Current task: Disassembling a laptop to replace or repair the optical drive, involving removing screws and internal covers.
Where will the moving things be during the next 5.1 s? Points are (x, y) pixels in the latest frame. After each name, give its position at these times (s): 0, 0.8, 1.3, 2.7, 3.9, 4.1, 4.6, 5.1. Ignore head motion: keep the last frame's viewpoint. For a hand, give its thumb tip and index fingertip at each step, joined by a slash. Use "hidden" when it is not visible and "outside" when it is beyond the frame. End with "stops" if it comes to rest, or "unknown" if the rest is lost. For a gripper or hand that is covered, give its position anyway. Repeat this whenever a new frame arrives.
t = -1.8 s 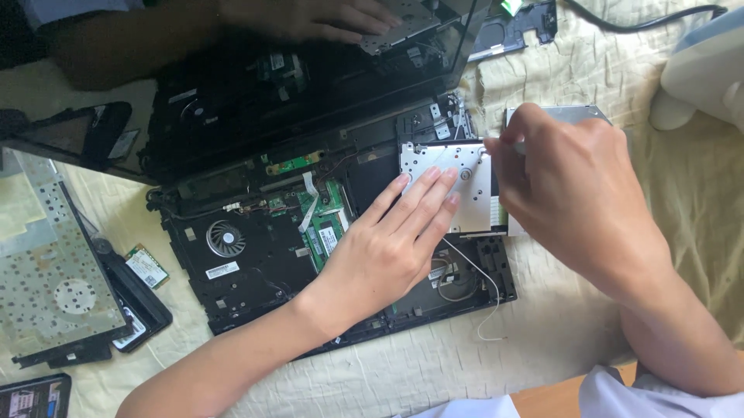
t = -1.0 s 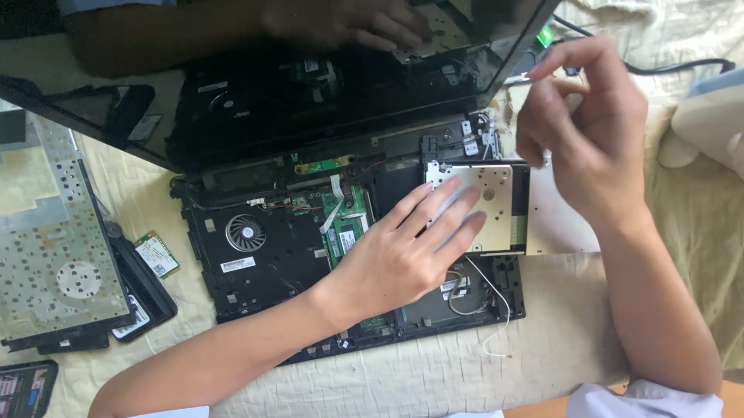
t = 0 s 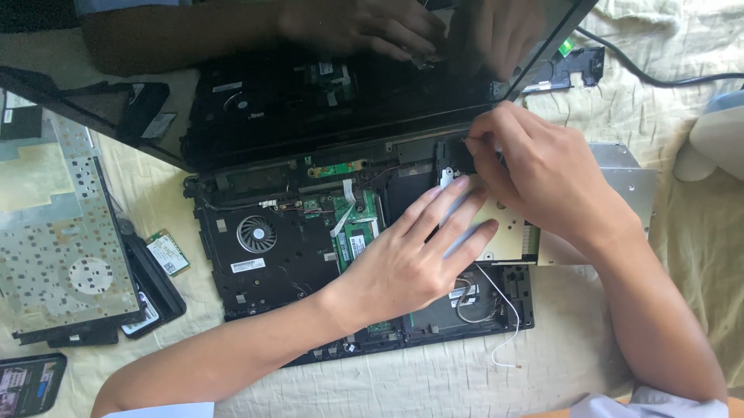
white pen-style screwdriver: hidden (533, 234) hidden (558, 291) (544, 298) (543, 294) (543, 293) (552, 303)
tiny screw: hidden (474, 240) (465, 272) hidden (451, 279) (452, 280) (446, 281) (461, 280)
left hand: (459, 255)/(490, 216) (466, 269)/(464, 255) (455, 278)/(463, 284) (446, 297)/(440, 288) (445, 289)/(441, 280) (446, 291)/(440, 281) (440, 292)/(440, 282) (456, 287)/(454, 278)
right hand: (483, 144)/(483, 135) (493, 240)/(484, 239) (480, 272)/(477, 266) (516, 295)/(499, 235) (524, 319)/(551, 282) (527, 312)/(555, 274) (527, 312)/(558, 279) (524, 311)/(555, 290)

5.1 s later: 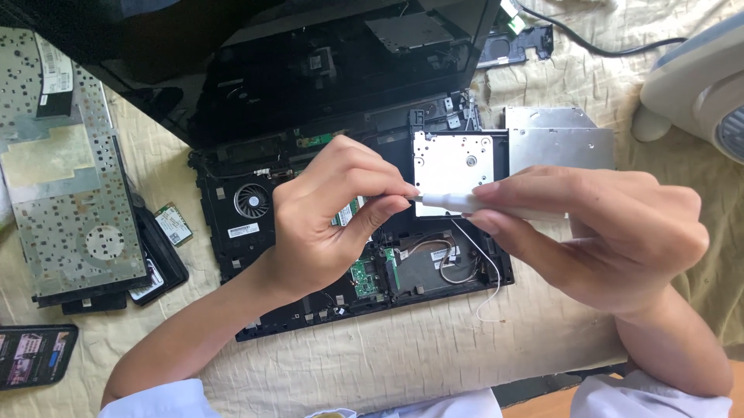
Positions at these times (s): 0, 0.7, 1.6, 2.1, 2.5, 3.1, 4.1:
white pen-style screwdriver: (494, 207) (511, 211) (475, 204) (468, 206) (473, 205) (503, 185) (506, 182)
left hand: (413, 205)/(410, 196) (422, 217)/(436, 182) (410, 212)/(435, 181) (404, 210)/(445, 189) (403, 207)/(442, 184) (399, 203)/(441, 173) (414, 214)/(450, 197)
right hand: (473, 221)/(493, 193) (491, 215)/(500, 209) (477, 218)/(481, 206) (481, 223)/(482, 210) (478, 216)/(486, 207) (492, 193)/(498, 188) (494, 192)/(499, 183)

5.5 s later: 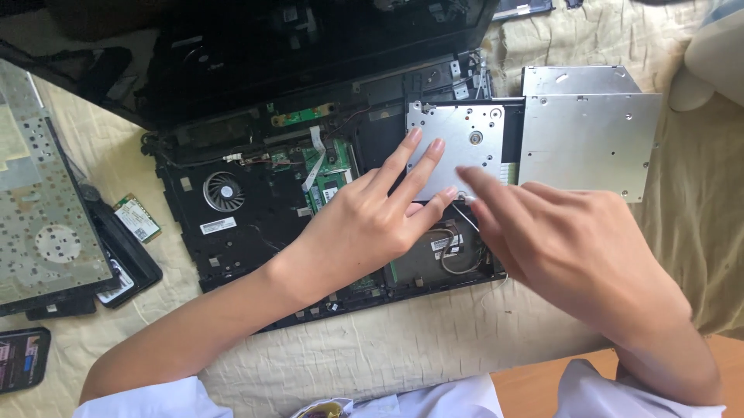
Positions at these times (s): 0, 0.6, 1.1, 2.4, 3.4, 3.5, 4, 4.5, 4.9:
right hand: (487, 204)/(471, 160) (469, 197)/(490, 181) (471, 200)/(484, 190) (514, 243)/(486, 215) (517, 215)/(520, 205) (508, 213)/(511, 209) (482, 214)/(502, 209) (500, 197)/(502, 197) (481, 211)/(499, 221)

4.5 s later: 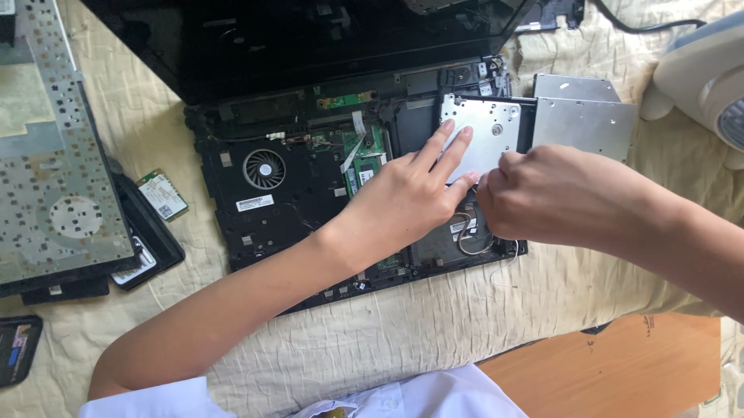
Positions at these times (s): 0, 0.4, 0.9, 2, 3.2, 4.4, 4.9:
white pen-style screwdriver: (489, 181) (483, 179) (496, 185) hidden hidden (581, 107) (578, 125)
left hand: (442, 180)/(460, 167) (441, 180)/(464, 166) (444, 181)/(464, 169) (450, 181)/(468, 167) (449, 181)/(468, 172) (454, 179)/(476, 166) (455, 184)/(479, 167)
right hand: (513, 181)/(514, 181) (497, 192)/(512, 202) (504, 190)/(513, 188) (494, 181)/(504, 187) (500, 187)/(508, 195) (562, 123)/(562, 88) (557, 134)/(565, 119)

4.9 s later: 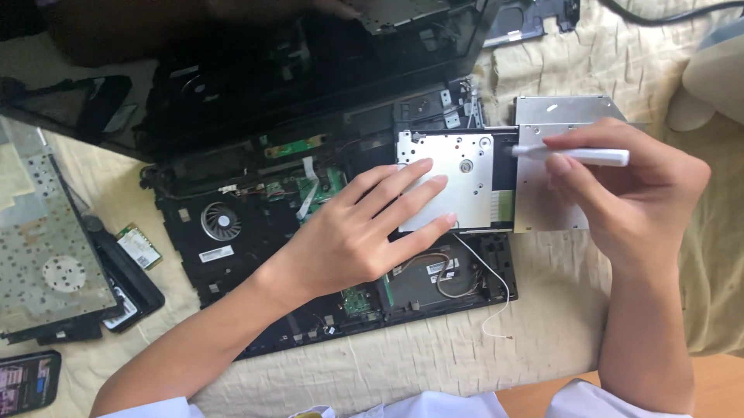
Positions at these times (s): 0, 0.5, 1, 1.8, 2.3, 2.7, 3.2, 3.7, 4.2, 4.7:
white pen-style screwdriver: (575, 154) (538, 220) (506, 230) (472, 224) (447, 216) (458, 225) (450, 225) (468, 241) (474, 237) (506, 244)
silver optical drive with extended tray: (515, 174) (531, 168) (526, 163) (519, 168) (515, 170) (509, 169) (503, 173) (497, 171) (497, 171) (505, 173)
left hand: (424, 227)/(447, 212) (423, 223)/(447, 201) (420, 220)/(441, 198) (418, 221)/(437, 200) (417, 222)/(433, 197) (410, 219)/(431, 195) (410, 224)/(428, 198) (409, 216)/(422, 195) (405, 217)/(424, 196) (409, 221)/(429, 201)
right hand: (550, 165)/(559, 146) (507, 222)/(522, 215) (476, 221)/(494, 223) (480, 228)/(483, 222) (468, 231)/(457, 219) (463, 221)/(454, 207) (462, 257)/(456, 224) (460, 238)/(457, 226) (457, 221)/(456, 222) (481, 232)/(484, 227)

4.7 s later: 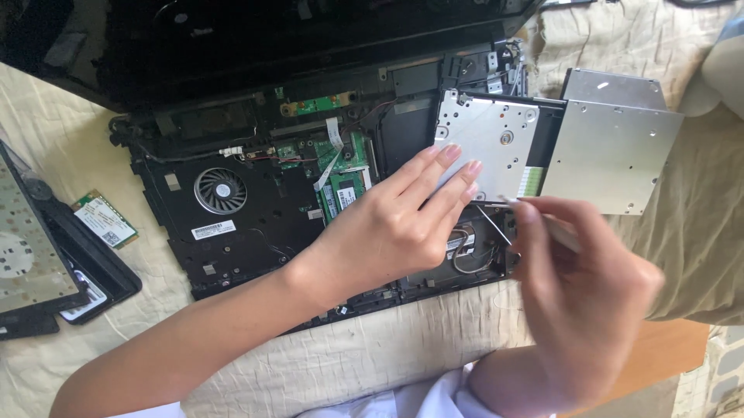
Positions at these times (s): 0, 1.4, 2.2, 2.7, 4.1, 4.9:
white pen-style screwdriver: (551, 226) (534, 45) (530, 44) (530, 47) (527, 48) (568, 180)
left hand: (438, 202)/(462, 180) (450, 194)/(457, 187) (449, 195)/(457, 186) (448, 197)/(458, 190) (451, 195)/(457, 192) (469, 233)/(458, 200)
right hand: (522, 214)/(526, 208) (510, 41)/(537, 15) (507, 41)/(531, 14) (507, 45)/(529, 18) (507, 51)/(525, 26) (550, 171)/(589, 156)

